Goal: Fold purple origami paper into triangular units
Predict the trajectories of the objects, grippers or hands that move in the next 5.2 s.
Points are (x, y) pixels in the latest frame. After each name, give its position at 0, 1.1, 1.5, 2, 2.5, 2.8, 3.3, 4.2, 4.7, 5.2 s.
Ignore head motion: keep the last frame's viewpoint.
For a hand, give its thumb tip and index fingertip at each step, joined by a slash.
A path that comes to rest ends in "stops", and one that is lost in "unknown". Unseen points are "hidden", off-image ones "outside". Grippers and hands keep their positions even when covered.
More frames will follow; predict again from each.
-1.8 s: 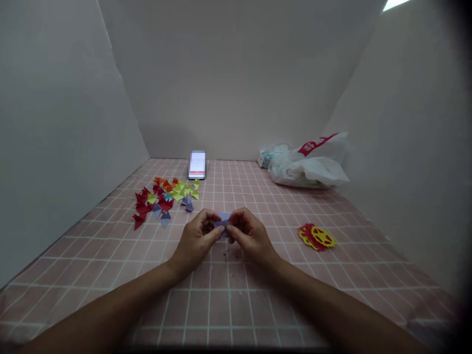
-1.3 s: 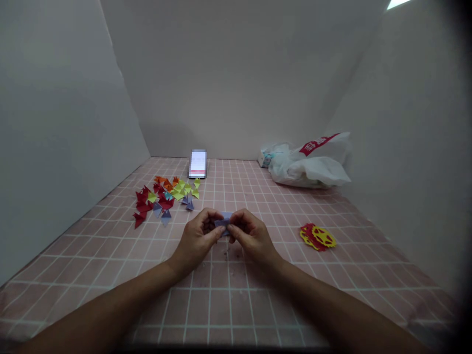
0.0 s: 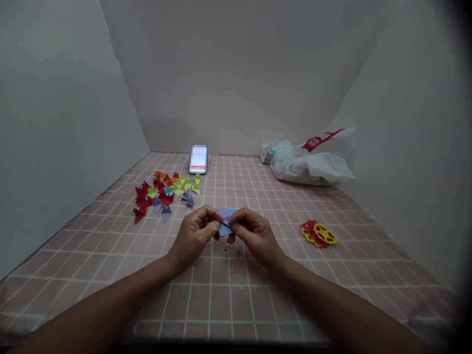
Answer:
left hand: (222, 223)/(222, 223) (227, 221)/(226, 224) (227, 227)/(226, 225) (223, 226)/(223, 225) (227, 222)/(224, 225) (228, 223)/(222, 223) (226, 223)/(222, 223) (221, 211)/(221, 211) (226, 216)/(223, 224) (226, 218)/(221, 226)

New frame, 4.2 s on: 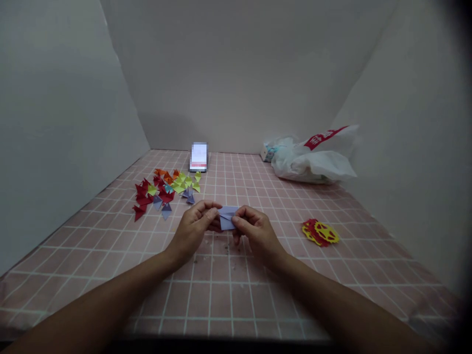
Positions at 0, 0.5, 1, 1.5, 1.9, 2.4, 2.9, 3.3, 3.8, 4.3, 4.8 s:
left hand: (222, 209)/(222, 209) (227, 214)/(224, 222) (227, 216)/(222, 224) (229, 218)/(222, 225) (228, 220)/(220, 227) (224, 213)/(220, 219) (224, 215)/(217, 222) (227, 217)/(221, 222) stops
right hand: (231, 217)/(237, 224) (229, 218)/(236, 225) (230, 216)/(231, 229) (228, 220)/(233, 230) (228, 219)/(233, 229) (226, 224)/(220, 224) (226, 225)/(220, 229) (230, 221)/(229, 225) (230, 219)/(233, 222) (228, 220)/(233, 211) (227, 220)/(233, 227)

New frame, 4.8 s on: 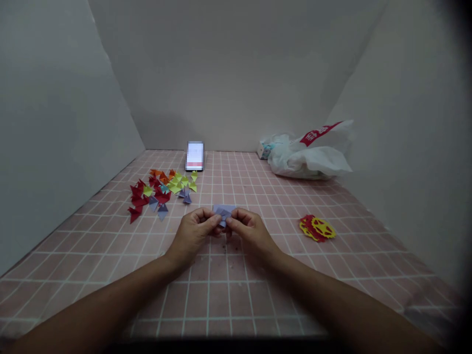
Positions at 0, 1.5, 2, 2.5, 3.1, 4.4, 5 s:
left hand: (224, 217)/(218, 222) (222, 215)/(218, 223) (220, 212)/(217, 219) (225, 218)/(218, 227) (225, 215)/(220, 224) (222, 218)/(219, 215) (221, 216)/(217, 211)
right hand: (224, 219)/(230, 226) (229, 210)/(227, 222) (224, 221)/(229, 228) (225, 217)/(228, 227) (229, 211)/(228, 219) (225, 220)/(227, 216) (230, 220)/(231, 221)

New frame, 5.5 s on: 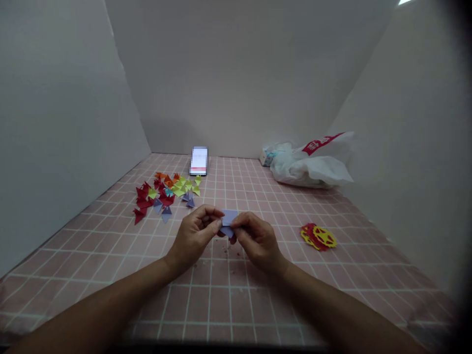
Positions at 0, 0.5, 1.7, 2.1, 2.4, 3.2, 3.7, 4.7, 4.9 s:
left hand: (224, 221)/(223, 217) (228, 221)/(227, 220) (226, 220)/(225, 222) (226, 218)/(225, 224) stops
right hand: (236, 229)/(234, 232) (236, 227)/(234, 230) (229, 222)/(230, 230) (228, 225)/(230, 225) (230, 222)/(232, 226) (230, 225)/(235, 226) (230, 221)/(231, 223) (228, 222)/(232, 235) (229, 220)/(233, 234)

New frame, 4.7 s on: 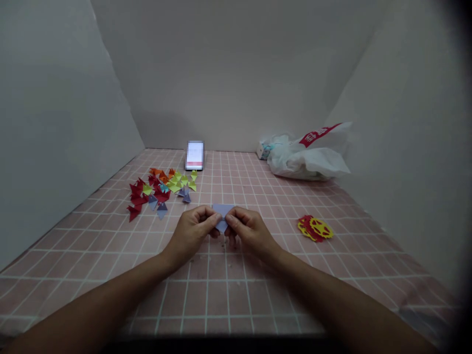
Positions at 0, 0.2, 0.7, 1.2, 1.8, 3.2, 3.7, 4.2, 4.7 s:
right hand: (224, 216)/(229, 229) (225, 214)/(230, 228) (223, 218)/(229, 229) (225, 215)/(229, 226) (223, 222)/(221, 224) (224, 219)/(230, 224) (221, 219)/(228, 216) (226, 217)/(230, 225) (226, 220)/(228, 227)

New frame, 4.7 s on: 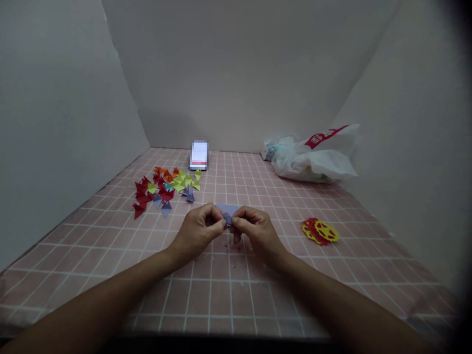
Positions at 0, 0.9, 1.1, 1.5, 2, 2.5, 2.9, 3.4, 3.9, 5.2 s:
left hand: (226, 222)/(221, 225) (226, 220)/(221, 223) (226, 220)/(220, 224) (226, 220)/(220, 223) (227, 220)/(217, 220) (224, 217)/(213, 212) (225, 215)/(212, 213) (224, 215)/(211, 213) (225, 211)/(217, 205) (228, 220)/(223, 214)
right hand: (231, 220)/(233, 227) (229, 216)/(233, 225) (229, 216)/(233, 225) (230, 215)/(234, 225) (229, 216)/(233, 225) (227, 219)/(231, 225) (227, 218)/(230, 225) (228, 216)/(230, 225) (230, 215)/(235, 225) (228, 220)/(230, 217)

